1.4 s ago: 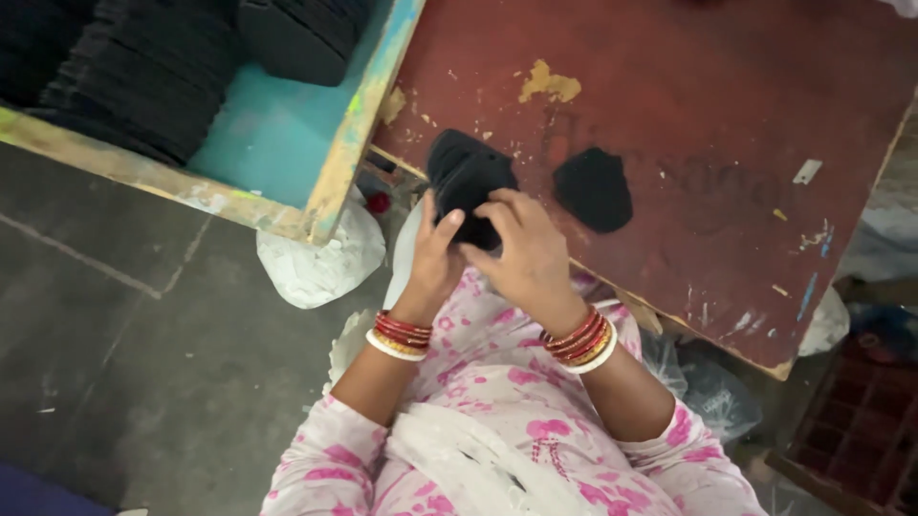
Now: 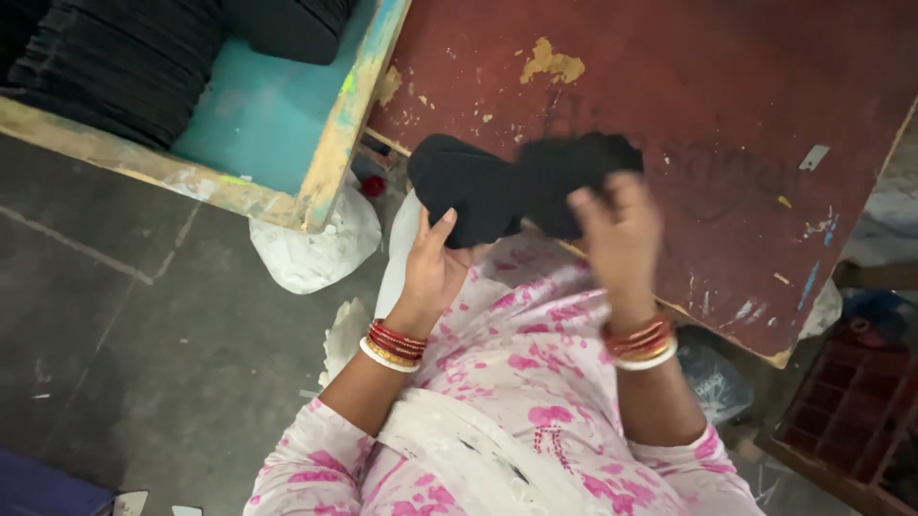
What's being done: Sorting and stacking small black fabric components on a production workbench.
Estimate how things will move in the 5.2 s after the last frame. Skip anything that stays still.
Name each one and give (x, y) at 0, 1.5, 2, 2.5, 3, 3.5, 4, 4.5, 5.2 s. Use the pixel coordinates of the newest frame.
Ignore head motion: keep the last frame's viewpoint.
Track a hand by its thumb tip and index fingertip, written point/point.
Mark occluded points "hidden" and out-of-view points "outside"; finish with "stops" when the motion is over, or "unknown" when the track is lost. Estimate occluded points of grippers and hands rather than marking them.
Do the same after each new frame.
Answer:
stack of black fabric pieces: (462, 189) (487, 183) (518, 212) (526, 196) (518, 194) (510, 193) (519, 199) (509, 188) (598, 161)
left hand: (451, 213)/(448, 178) (456, 205)/(458, 167) (510, 237)/(506, 214) (483, 227)/(497, 198) (495, 226)/(498, 212) (478, 217)/(478, 207) (479, 212)/(487, 191) (459, 208)/(469, 164) (474, 92)/(472, 73)
right hand: (575, 194)/(598, 186) (654, 195)/(635, 183) (557, 231)/(560, 206) (583, 234)/(552, 215) (533, 240)/(536, 213) (613, 208)/(624, 198) (591, 200)/(615, 183) (612, 175)/(640, 151) (655, 89)/(680, 55)

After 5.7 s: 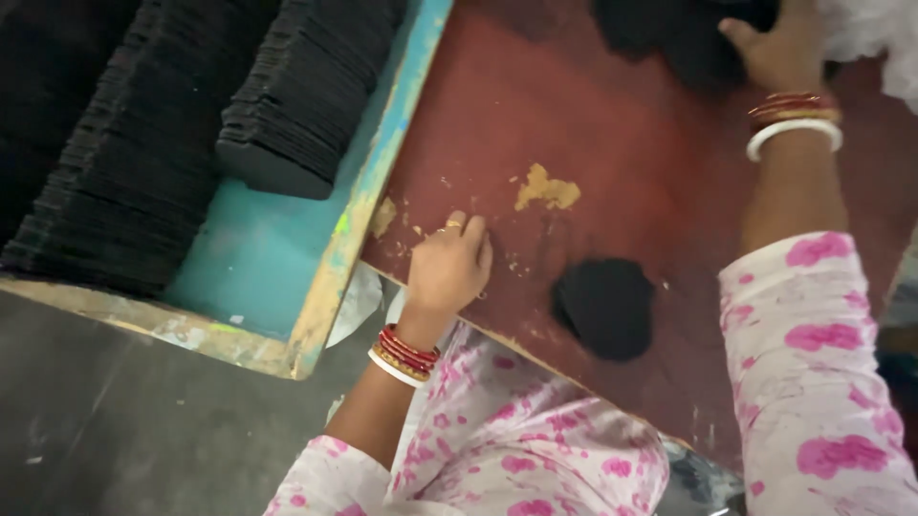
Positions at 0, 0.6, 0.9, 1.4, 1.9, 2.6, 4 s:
thick stack of black fabric pieces: (710, 40) (648, 133) (643, 149) (635, 169) (561, 238) (531, 280) (536, 270)
loose pile of black fabric pieces: hidden (718, 122) (708, 165) (706, 248) stops
left hand: (485, 236)/(474, 235) (488, 240)/(478, 235) (486, 241)/(476, 236) (485, 242)/(475, 236) (531, 304)/(507, 238) (511, 306)/(509, 251) (515, 308)/(506, 263)
right hand: (733, 34)/outside (656, 128)/(710, 62) (664, 150)/(719, 80) (641, 194)/(690, 134) (563, 274)/(597, 219) (521, 351)/(539, 302) (651, 339)/(689, 341)

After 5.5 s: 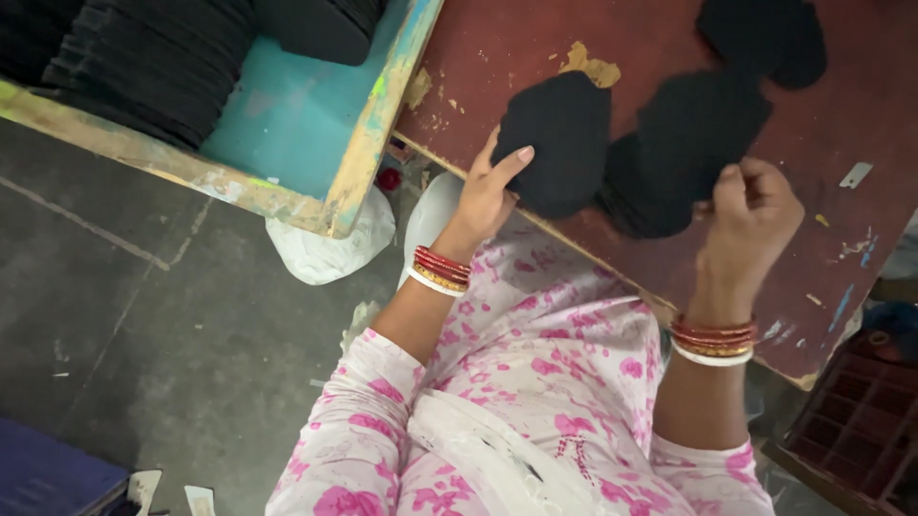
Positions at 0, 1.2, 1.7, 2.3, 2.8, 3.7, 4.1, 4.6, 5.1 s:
thick stack of black fabric pieces: (554, 143) (571, 151) (564, 157) (559, 138) (550, 128) (558, 116) (566, 117) (560, 133) (577, 130)
left hand: (527, 151)/(531, 113) (543, 160)/(549, 132) (539, 158)/(545, 129) (551, 178)/(553, 131) (516, 141)/(532, 124) (529, 152)/(543, 132) (531, 150)/(544, 134) (534, 155)/(548, 139) (542, 161)/(548, 140)
right hand: (722, 171)/(717, 170) (674, 169)/(683, 157) (691, 180)/(713, 170) (550, 200)/(573, 150) (694, 165)/(711, 157) (657, 167)/(672, 138) (683, 204)/(699, 186) (662, 160)/(679, 149) (674, 178)/(686, 169)

